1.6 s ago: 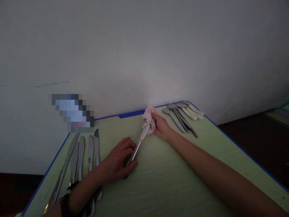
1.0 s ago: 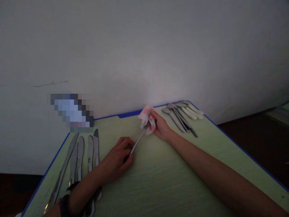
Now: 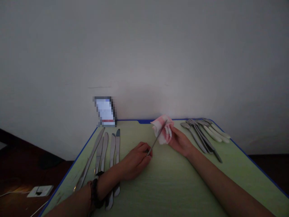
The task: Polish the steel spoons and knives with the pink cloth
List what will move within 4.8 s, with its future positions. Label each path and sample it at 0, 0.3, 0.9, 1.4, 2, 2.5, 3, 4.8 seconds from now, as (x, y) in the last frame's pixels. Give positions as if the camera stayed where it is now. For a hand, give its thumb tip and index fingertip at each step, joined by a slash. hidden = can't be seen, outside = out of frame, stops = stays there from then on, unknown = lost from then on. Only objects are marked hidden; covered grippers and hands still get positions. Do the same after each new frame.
steel table knife: (156, 140) (156, 142) (158, 141) (158, 138) (150, 142) (148, 149) (149, 149) (164, 139)
pink and white cloth: (163, 130) (164, 132) (164, 133) (169, 126) (172, 125) (175, 127) (177, 129) (165, 137)
left hand: (150, 156)/(152, 163) (152, 157)/(151, 165) (152, 156)/(153, 161) (152, 155)/(153, 158) (145, 151)/(149, 143) (147, 154)/(151, 145) (147, 153)/(150, 145) (151, 155)/(150, 161)
right hand: (169, 125)/(166, 127) (165, 127)/(165, 128) (167, 131)/(165, 131) (177, 127)/(172, 125) (177, 126)/(176, 125) unknown

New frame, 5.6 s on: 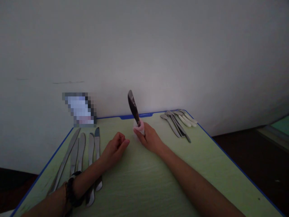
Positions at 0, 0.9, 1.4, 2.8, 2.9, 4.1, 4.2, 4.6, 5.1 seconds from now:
steel table knife: (139, 123) (123, 141) (121, 138) (126, 137) (125, 140) (123, 139) (123, 141) (124, 139) (125, 138)
pink and white cloth: (140, 128) (134, 140) (141, 126) (135, 127) (124, 135) (143, 125) (136, 130) (130, 133) (138, 130)
left hand: (128, 140)/(122, 144) (124, 137)/(119, 149) (121, 135)/(117, 149) unknown
right hand: (136, 130)/(134, 129) (132, 144)/(133, 140) (143, 128)/(140, 123) (137, 128)/(135, 124) (130, 134)/(127, 130) (143, 127)/(142, 123) (136, 132)/(136, 129) (133, 134)/(131, 132) (140, 131)/(139, 128)

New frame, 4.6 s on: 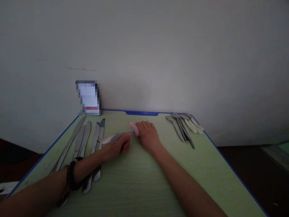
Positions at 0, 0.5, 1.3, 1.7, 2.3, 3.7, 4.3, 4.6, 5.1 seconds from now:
steel table knife: (129, 134) (130, 133) (139, 130) (141, 130) (139, 133) (129, 134) (130, 122) (129, 125) (137, 133)
pink and white cloth: (135, 128) (143, 127) (137, 128) (138, 127) (127, 138) (149, 122) (144, 127) (137, 133) (137, 133)
left hand: (131, 133)/(124, 148) (130, 132)/(125, 145) (130, 130)/(127, 142) (126, 130)/(123, 141) (129, 141)/(121, 151) (124, 134)/(119, 147) (117, 125)/(117, 136) unknown
right hand: (138, 130)/(136, 128) (145, 128)/(144, 126) (137, 128)/(139, 127) (139, 127)/(140, 126) (130, 136)/(129, 134) (150, 123)/(148, 119) (141, 129)/(145, 119) (143, 126)/(143, 118) (138, 132)/(135, 131)

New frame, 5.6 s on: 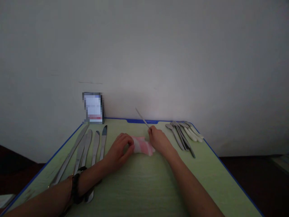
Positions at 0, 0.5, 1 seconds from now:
steel table knife: (149, 127) (161, 129) (163, 130)
right hand: (149, 130)/(149, 131) (162, 132)/(159, 124) (160, 134)/(159, 133)

